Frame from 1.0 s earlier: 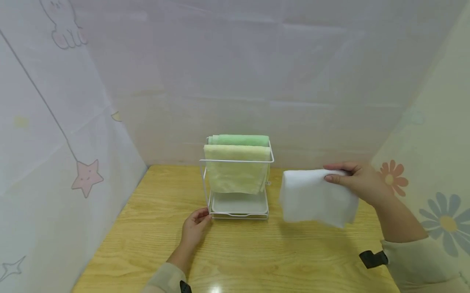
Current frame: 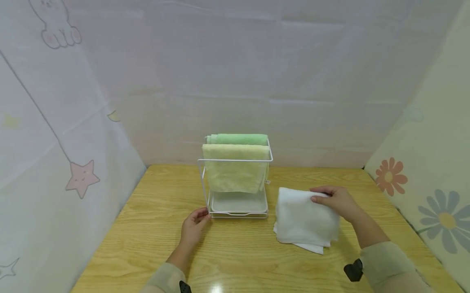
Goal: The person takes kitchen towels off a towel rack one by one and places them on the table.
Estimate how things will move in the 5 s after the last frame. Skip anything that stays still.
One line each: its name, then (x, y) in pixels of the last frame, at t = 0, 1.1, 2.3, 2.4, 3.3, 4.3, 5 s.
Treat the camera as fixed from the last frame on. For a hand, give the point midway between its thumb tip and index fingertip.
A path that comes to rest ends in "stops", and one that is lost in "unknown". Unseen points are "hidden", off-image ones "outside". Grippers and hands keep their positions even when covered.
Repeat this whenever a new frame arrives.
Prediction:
white towel: (306, 218) (307, 228) (307, 228) (308, 228) (313, 217) (324, 211) (338, 203)
right hand: (304, 194) (315, 206) (306, 215) (300, 217) (288, 227) (288, 220) (307, 217)

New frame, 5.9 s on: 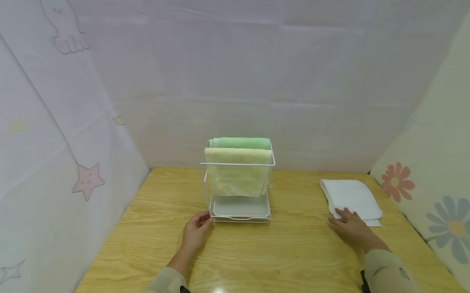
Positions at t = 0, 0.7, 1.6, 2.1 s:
right hand: (327, 214) (328, 213) (302, 163) (268, 142)

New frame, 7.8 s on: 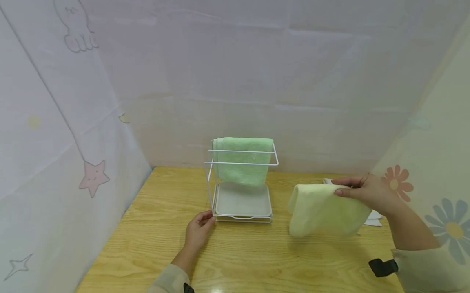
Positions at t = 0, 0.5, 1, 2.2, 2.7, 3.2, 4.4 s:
yellow towel: (328, 210) (325, 226) (320, 230) (307, 233) (307, 235) (307, 232) hidden
right hand: (328, 187) (323, 205) (313, 206) (298, 204) (298, 208) (295, 229) unknown

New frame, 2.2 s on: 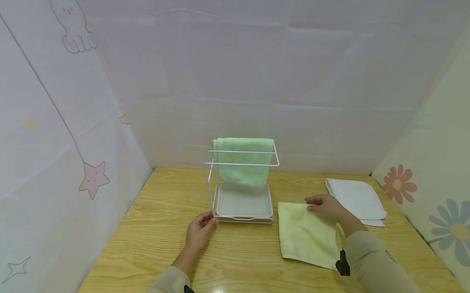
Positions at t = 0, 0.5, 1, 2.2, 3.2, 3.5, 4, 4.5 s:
yellow towel: (308, 234) (308, 236) (308, 233) hidden (306, 196) stops
right hand: (300, 204) (300, 209) (296, 230) unknown

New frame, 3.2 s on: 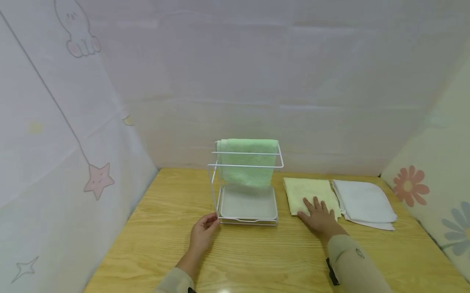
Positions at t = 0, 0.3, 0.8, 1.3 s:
right hand: (295, 205) (295, 204) (296, 176) (270, 135)

